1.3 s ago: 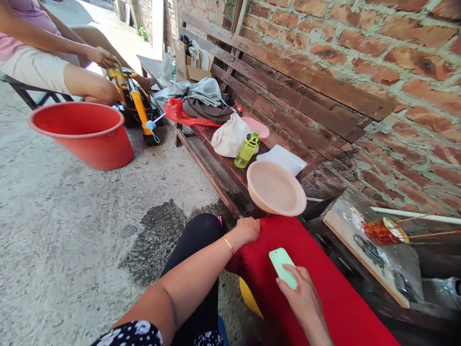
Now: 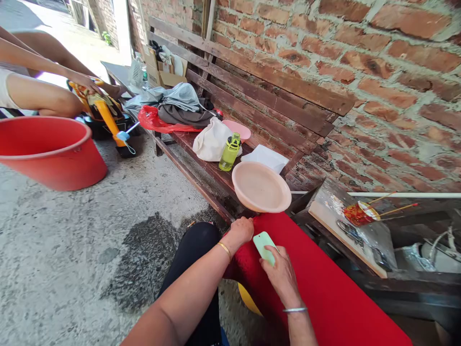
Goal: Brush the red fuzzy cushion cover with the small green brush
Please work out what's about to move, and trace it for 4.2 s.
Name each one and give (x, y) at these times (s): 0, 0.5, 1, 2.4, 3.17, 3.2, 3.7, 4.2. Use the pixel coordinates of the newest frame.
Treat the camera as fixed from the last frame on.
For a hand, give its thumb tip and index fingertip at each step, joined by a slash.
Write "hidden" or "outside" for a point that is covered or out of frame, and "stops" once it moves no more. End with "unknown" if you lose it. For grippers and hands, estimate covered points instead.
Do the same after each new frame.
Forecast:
small green brush: (266, 248) (335, 317) (285, 265) (307, 317) (331, 324) (329, 314) (276, 230) (326, 260)
left hand: (248, 225)/(249, 225) (245, 228)/(248, 225) (253, 231)/(248, 227) (257, 238)/(249, 227) stops
right hand: (265, 259)/(263, 248) (333, 321)/(332, 313) (284, 276)/(282, 265) (312, 339)/(305, 319) (331, 337)/(326, 322) (330, 328)/(327, 316) (277, 239)/(277, 231) (326, 268)/(326, 262)

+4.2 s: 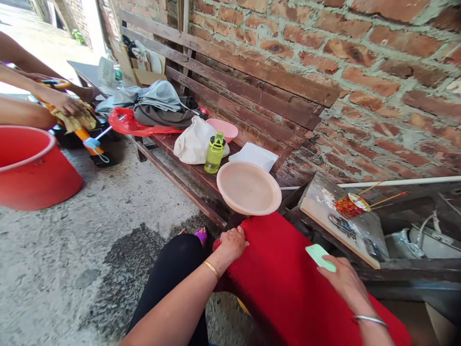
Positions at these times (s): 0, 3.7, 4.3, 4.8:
small green brush: (321, 258) (304, 256) (308, 265) (311, 272)
right hand: (321, 266)/(320, 260) (303, 267)/(300, 258) unknown

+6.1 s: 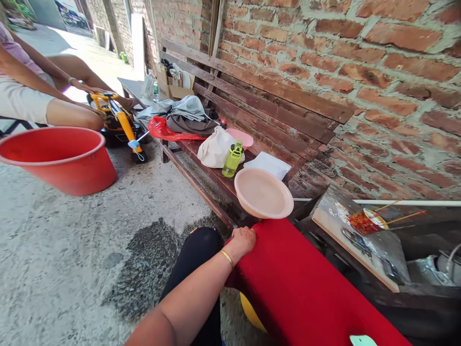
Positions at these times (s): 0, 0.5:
small green brush: (281, 257) (290, 277)

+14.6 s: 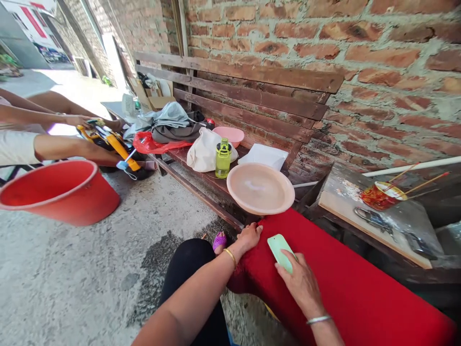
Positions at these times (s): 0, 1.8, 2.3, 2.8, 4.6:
small green brush: (282, 253) hidden (310, 263) (393, 328) hidden

